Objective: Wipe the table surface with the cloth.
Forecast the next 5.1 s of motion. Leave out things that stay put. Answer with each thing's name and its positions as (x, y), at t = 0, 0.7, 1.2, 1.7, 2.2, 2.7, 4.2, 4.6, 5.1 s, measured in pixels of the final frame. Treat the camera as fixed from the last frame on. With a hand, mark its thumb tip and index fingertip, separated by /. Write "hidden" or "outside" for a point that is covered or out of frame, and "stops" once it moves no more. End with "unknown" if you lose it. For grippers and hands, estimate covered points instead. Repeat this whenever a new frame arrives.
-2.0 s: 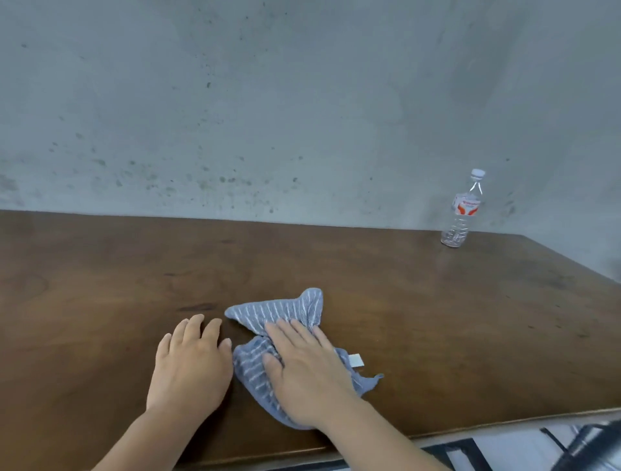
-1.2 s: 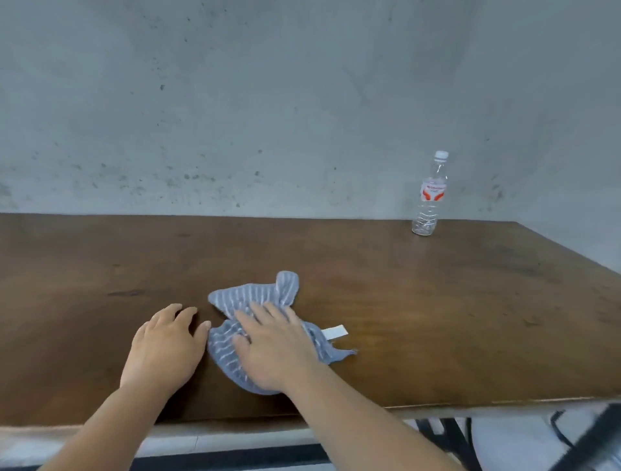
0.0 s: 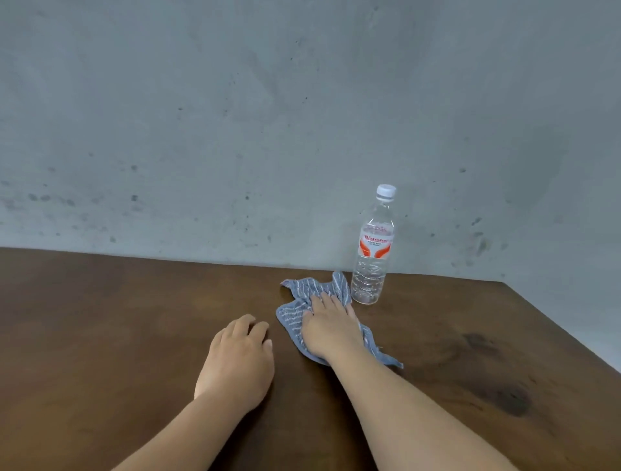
blue striped cloth: (322, 313) (424, 312) (503, 304) (396, 297) (465, 302) (343, 311) (501, 384) (345, 398) (594, 400)
clear plastic water bottle: (375, 247) (375, 247) (375, 247) (320, 218) (294, 223) (317, 228) (379, 249) stops
left hand: (269, 329)/(267, 309) (332, 315)/(317, 300) (408, 273)/(349, 250) (341, 247)/(306, 229) (316, 256)/(282, 237) (339, 258)/(308, 239) (231, 385)/(219, 362) (240, 397)/(228, 361) (240, 395)/(230, 361)
right hand: (311, 309)/(316, 290) (414, 304)/(407, 289) (496, 298)/(493, 287) (376, 285)/(387, 274) (456, 298)/(458, 287) (324, 302)/(318, 285) (472, 367)/(478, 345) (337, 402)/(325, 364) (557, 385)/(563, 370)

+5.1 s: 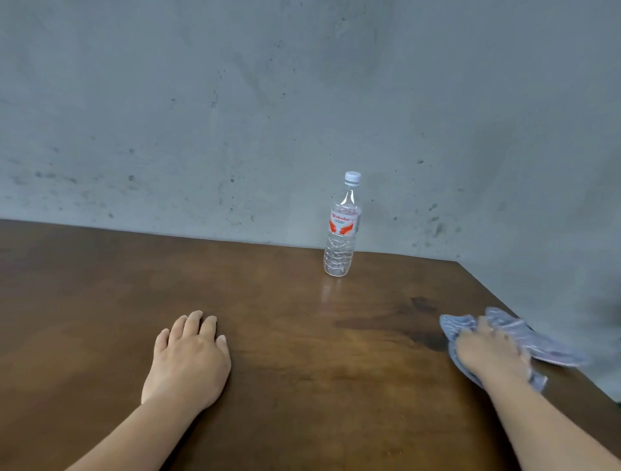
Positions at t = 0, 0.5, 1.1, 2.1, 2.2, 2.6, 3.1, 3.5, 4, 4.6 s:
blue striped cloth: (500, 342) (349, 347) (355, 343) (284, 459) (381, 444) (361, 429) (507, 417) (394, 437) (613, 456) outside
left hand: (220, 327)/(212, 306) (220, 328)/(212, 307) (172, 354)/(166, 325) (184, 389)/(178, 356) (217, 409)/(200, 370) (224, 422)/(210, 383) (318, 417)/(294, 377) (318, 402)/(306, 375) (436, 401)/(418, 377) (475, 380)/(460, 365)
right hand: (472, 331)/(482, 322) (347, 345)/(332, 333) (326, 334)/(324, 311) (283, 466)/(270, 420) (384, 445)/(367, 401) (314, 424)/(329, 376) (499, 414)/(481, 377) (361, 454)/(351, 403) (602, 447)/(573, 404) outside

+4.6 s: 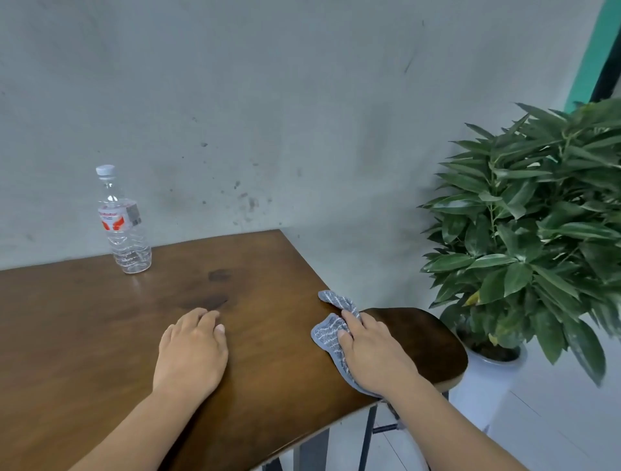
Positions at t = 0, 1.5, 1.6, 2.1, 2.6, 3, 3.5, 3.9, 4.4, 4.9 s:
blue striped cloth: (340, 335) (286, 208) (283, 218) (276, 231) (274, 232) (280, 235) (283, 237) (278, 231) (282, 237) (284, 239)
left hand: (215, 325)/(216, 317) (256, 250)/(257, 247) (261, 243)/(263, 241) (278, 237)/(271, 230) (282, 239)/(274, 231) (280, 239)/(273, 230) (282, 241)/(273, 231) (282, 241)/(274, 231) (283, 243)/(274, 233) (284, 245)/(274, 234)
right hand: (345, 333)/(342, 312) (294, 188)/(291, 205) (284, 214)/(290, 221) (279, 229)/(276, 235) (279, 227)/(277, 236) (282, 231)/(282, 241) (284, 234)/(282, 245) (280, 227)/(281, 236) (283, 233)/(282, 243) (286, 236)/(285, 246)

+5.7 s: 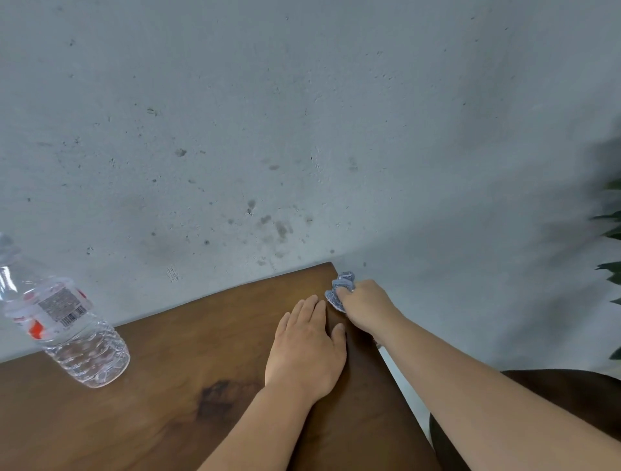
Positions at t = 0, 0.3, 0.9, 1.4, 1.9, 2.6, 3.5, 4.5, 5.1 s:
blue striped cloth: (339, 289) (332, 277) (337, 285) (343, 297) (336, 285) (337, 285) (345, 301) (348, 306) (357, 322)
left hand: (340, 318)/(322, 289) (340, 316)/(322, 289) (340, 321)/(322, 292) (343, 325)/(324, 294) (342, 325)/(323, 295) (345, 327)/(325, 296) (345, 335)/(325, 303) (344, 340)/(326, 308) (348, 350)/(329, 314)
right hand: (341, 285)/(342, 298) (337, 273)/(339, 285) (340, 280)/(341, 298) (345, 293)/(345, 307) (340, 281)/(343, 299) (340, 279)/(341, 297) (347, 295)/(349, 311) (350, 301)/(352, 316) (358, 318)/(357, 338)

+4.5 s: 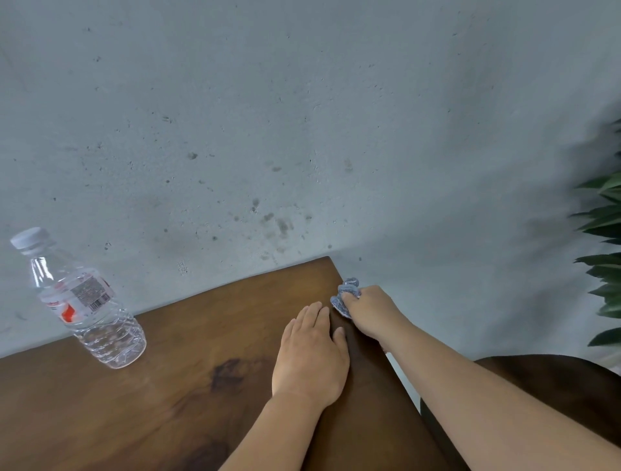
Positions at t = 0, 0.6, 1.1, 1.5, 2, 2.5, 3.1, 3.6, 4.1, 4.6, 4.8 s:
blue striped cloth: (344, 294) (352, 307) (348, 302) (350, 306) (358, 318) (350, 306) (351, 307) (363, 328) (367, 339) (358, 322) (369, 341)
left hand: (340, 321)/(325, 295) (344, 329)/(327, 300) (345, 332)/(326, 303) (344, 332)/(327, 303) (346, 340)/(326, 309) (345, 341)/(325, 312) (346, 344)/(327, 313) (349, 350)/(328, 318) (355, 363)/(333, 327) (354, 361)/(335, 328) (359, 369)/(335, 332)
right hand: (346, 290)/(348, 304) (353, 304)/(353, 323) (348, 295)/(351, 309) (351, 300)/(352, 314) (358, 312)/(357, 331) (347, 299)/(352, 311) (347, 299)/(352, 308) (361, 320)/(362, 337) (368, 329)/(368, 348) (358, 314)/(363, 324) (371, 333)/(372, 357)

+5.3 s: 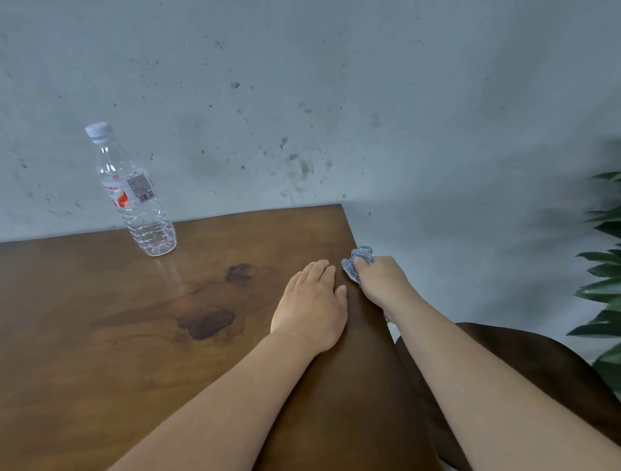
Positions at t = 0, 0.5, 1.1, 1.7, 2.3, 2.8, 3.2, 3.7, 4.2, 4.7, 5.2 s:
blue striped cloth: (356, 262) (362, 277) (365, 287) (365, 288) (364, 282) (377, 309) (369, 293) (380, 320) (383, 326) (377, 315) (387, 343)
left hand: (344, 280)/(333, 256) (345, 286)/(335, 260) (347, 294)/(336, 265) (351, 301)/(337, 270) (351, 302)/(339, 274) (355, 317)/(343, 283) (352, 317)/(343, 286) (355, 324)/(346, 290) (359, 334)/(345, 294) (358, 333)/(346, 295) (361, 340)/(347, 299)
right hand: (358, 253)/(358, 267) (364, 269)/(361, 286) (369, 280)/(364, 298) (369, 280)/(364, 296) (366, 275)/(366, 290) (378, 301)/(372, 319) (369, 290)/(368, 307) (379, 310)/(374, 331) (383, 317)/(376, 338) (379, 307)/(374, 327) (389, 332)/(384, 360)

